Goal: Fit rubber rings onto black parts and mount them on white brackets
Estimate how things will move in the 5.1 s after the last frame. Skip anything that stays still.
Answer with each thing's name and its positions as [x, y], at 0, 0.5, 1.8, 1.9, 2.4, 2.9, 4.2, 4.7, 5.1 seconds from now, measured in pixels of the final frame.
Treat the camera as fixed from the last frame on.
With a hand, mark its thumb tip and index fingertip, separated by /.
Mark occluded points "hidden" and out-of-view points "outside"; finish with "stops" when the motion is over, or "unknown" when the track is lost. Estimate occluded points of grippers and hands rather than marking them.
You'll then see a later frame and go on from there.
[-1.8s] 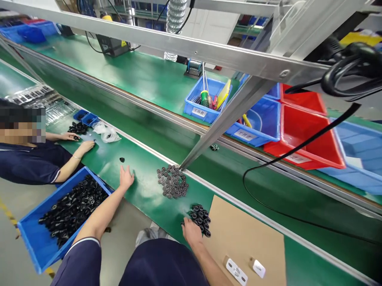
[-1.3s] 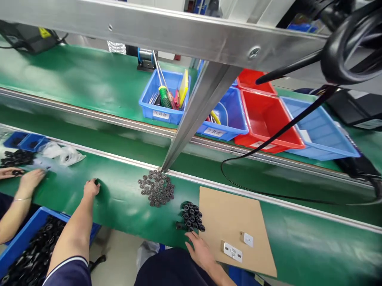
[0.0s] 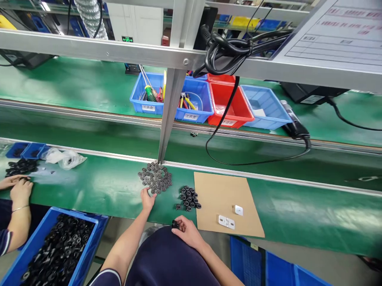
black plastic part: [176, 225] [178, 221] [169, 236] [169, 236] [163, 241] [153, 241] [167, 232] [175, 208] [179, 205]
black rubber ring: [150, 191] [159, 208] [162, 234] [163, 234] [158, 236] [149, 241] [163, 232] hidden hidden
left hand: [154, 191]/[150, 188] [162, 211]/[160, 208] [165, 238]/[168, 225] [165, 239]/[167, 227] [162, 241]/[165, 227] [157, 247]/[157, 233] [162, 231]/[165, 224] [119, 190]/[111, 186] [103, 177]/[98, 177]
right hand: [174, 230]/[175, 223] [176, 227]/[177, 219] [171, 238]/[165, 230] [170, 240]/[166, 231] [172, 241]/[160, 236] [158, 241]/[156, 232] [166, 235]/[165, 230] [175, 212]/[174, 208] [182, 214]/[178, 208]

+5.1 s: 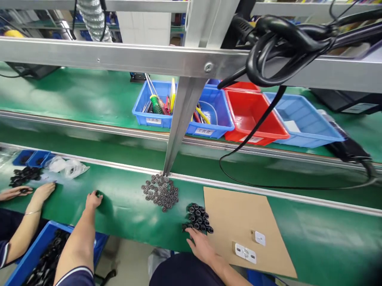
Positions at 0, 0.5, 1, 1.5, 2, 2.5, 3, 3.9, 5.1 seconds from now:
black plastic part: [98, 193] [172, 237] [183, 234] [185, 235] [180, 243] [178, 255] [188, 261] [187, 270] [192, 265]
black rubber ring: hidden hidden [161, 213] [170, 225] [175, 254] [178, 271] [188, 279] outside hidden
left hand: [104, 190]/[98, 188] [171, 236]/[168, 222] [166, 216]/[161, 208] [174, 229]/[170, 226] [176, 261]/[177, 245] [183, 281]/[186, 263] outside/[195, 273] outside outside
right hand: [190, 239]/[185, 231] [178, 247]/[171, 233] [181, 242]/[179, 232] [187, 246]/[183, 234] [187, 267]/[181, 251] [194, 284]/[183, 272] outside/[191, 274] outside outside

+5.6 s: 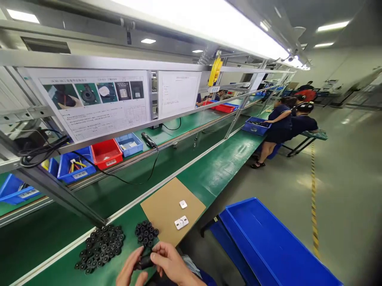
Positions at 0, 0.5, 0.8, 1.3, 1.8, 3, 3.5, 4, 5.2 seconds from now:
black plastic part: [146, 261] [174, 227] [184, 214] [184, 215] [182, 215] [180, 219] [179, 217] [179, 217] [185, 228]
white rectangular bracket: [181, 222] [181, 222] [181, 222] [183, 227] [183, 225] [182, 225] [182, 223] [182, 223] [186, 229]
white square block: [183, 204] [183, 204] [183, 204] [183, 204] [183, 204] [183, 204] [183, 204] [183, 204] [186, 212]
left hand: [144, 270]/[144, 252] [176, 230]/[173, 225] [185, 221]/[182, 216] [183, 240]/[177, 223] [184, 227]/[180, 224] [183, 223]/[181, 225] [183, 221]/[181, 223] [183, 221]/[181, 223] [185, 234]/[181, 225]
right hand: [149, 256]/[152, 255] [178, 221]/[175, 226] [188, 208]/[186, 216] [185, 209]/[187, 215] [182, 211]/[184, 213] [178, 215]/[180, 215] [180, 219]/[179, 217] [178, 218]/[179, 217] [191, 213]/[183, 210]

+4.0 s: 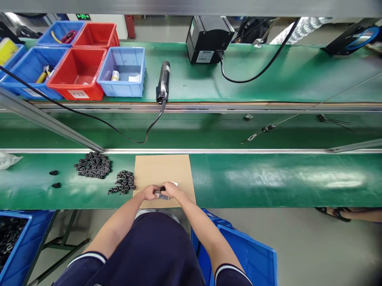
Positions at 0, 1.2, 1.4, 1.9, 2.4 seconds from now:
black plastic part: [162, 189] [161, 201] stops
left hand: [162, 195]/[160, 194] [158, 204]/[159, 196] stops
right hand: [159, 190]/[162, 189] [176, 194]/[170, 187] [174, 196]/[170, 187] [176, 196]/[171, 186] [173, 192]/[174, 183]

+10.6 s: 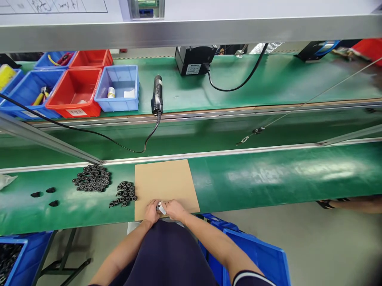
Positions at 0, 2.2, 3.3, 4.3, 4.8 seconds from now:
black plastic part: [113, 203] [122, 214] [178, 200] [169, 200] [166, 200]
white rectangular bracket: [159, 210] [166, 208] [167, 209] [166, 206] [165, 205]
white square block: [162, 207] [170, 191] stops
left hand: [162, 209]/[161, 204] [125, 215]/[123, 211] [163, 213]/[167, 204] unknown
right hand: [165, 214]/[162, 206] [197, 189]/[196, 191] [173, 199]/[173, 197] unknown

